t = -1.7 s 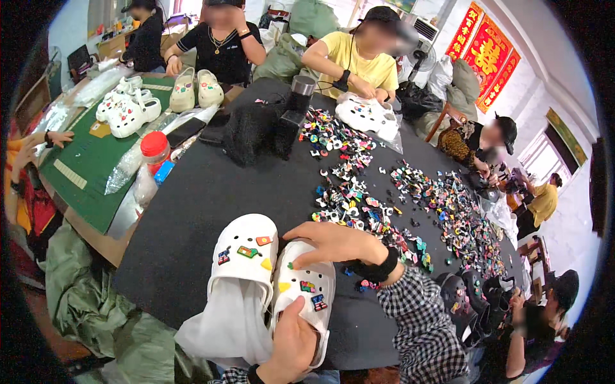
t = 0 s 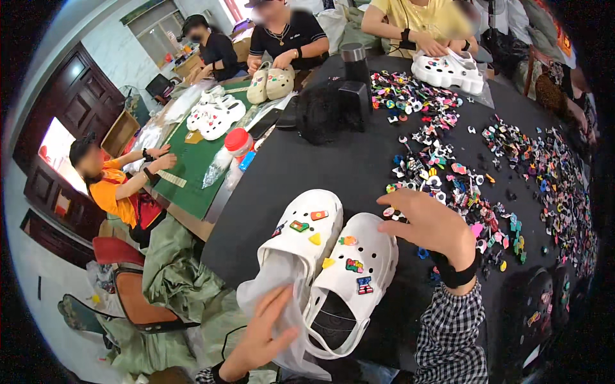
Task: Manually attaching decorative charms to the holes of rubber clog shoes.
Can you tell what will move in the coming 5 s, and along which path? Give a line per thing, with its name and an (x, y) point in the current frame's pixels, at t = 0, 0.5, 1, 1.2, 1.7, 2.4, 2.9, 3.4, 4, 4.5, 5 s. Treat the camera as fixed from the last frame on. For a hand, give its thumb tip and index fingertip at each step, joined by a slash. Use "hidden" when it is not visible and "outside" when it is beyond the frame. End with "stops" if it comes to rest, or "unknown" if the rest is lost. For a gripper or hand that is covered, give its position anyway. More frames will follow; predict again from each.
white clog with charms and plastic wrap: (296, 248) (297, 248) (296, 251) (293, 251) (260, 226) (263, 232) (268, 230) (266, 232) (260, 235) (255, 240) (181, 209)
white clog with charms: (352, 278) (353, 276) (350, 276) (347, 277) (304, 255) (286, 259) (306, 256) (306, 264) (317, 246) (315, 237) (234, 204)
left hand: (294, 329)/(287, 290) (319, 317)/(301, 277) (321, 292)/(307, 267) (313, 289)/(303, 267) (268, 259)/(256, 241) (279, 331)/(246, 284) (280, 323)/(258, 285) (251, 304)/(248, 288) (251, 293)/(245, 269) (265, 304)/(259, 277) (242, 270)/(220, 246)
right hand: (382, 226)/(385, 202) (379, 230)/(379, 205) (380, 230)/(379, 202) (384, 230)/(380, 200) (494, 168)/(487, 154) (290, 298)/(286, 276) (294, 316)/(260, 283) (297, 299)/(279, 262) (268, 267)/(272, 212) (260, 265)/(263, 235) (167, 209)/(165, 193)

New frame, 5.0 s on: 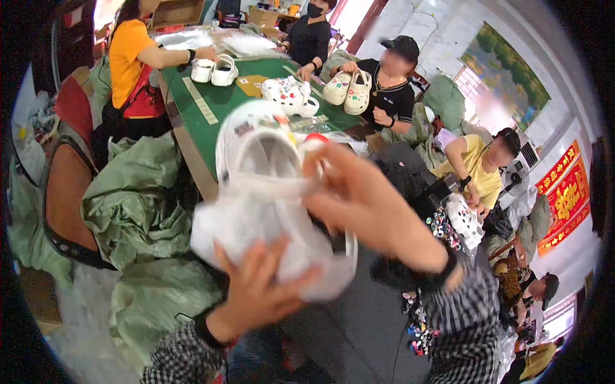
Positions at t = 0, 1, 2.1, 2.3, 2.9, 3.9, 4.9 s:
white clog with charms and plastic wrap: (261, 178) hidden hidden hidden (237, 97) stops
white clog with charms: (332, 226) hidden hidden hidden (270, 124) stops
black clog with charms and white stuffing: outside outside outside outside (370, 305) (333, 280) (332, 274)
black clog with green charms: (480, 379) (480, 379) outside outside (432, 293) (397, 282) (400, 286)
left hand: (302, 293)/(313, 265) (322, 302)/(333, 293) (337, 317)/(339, 307) (325, 316)/(331, 308) (319, 302)/(316, 272) (313, 300)/(316, 274) (327, 298)/(338, 250)
right hand: (311, 195)/(308, 168) outside/(410, 371) outside outside (413, 329)/(421, 320) (381, 338)/(372, 315) (353, 340)/(361, 324)

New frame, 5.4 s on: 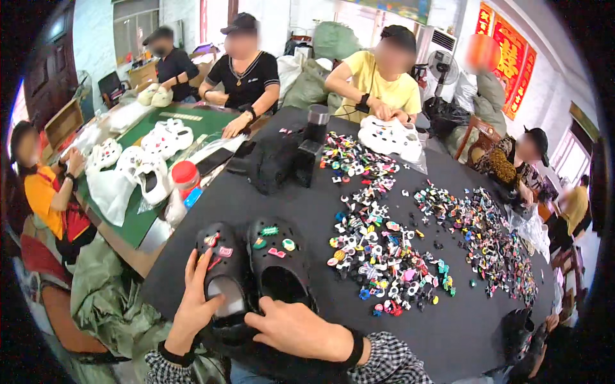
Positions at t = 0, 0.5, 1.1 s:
left hand: (221, 301)/(208, 252) (217, 293)/(210, 250) (189, 282)/(190, 272)

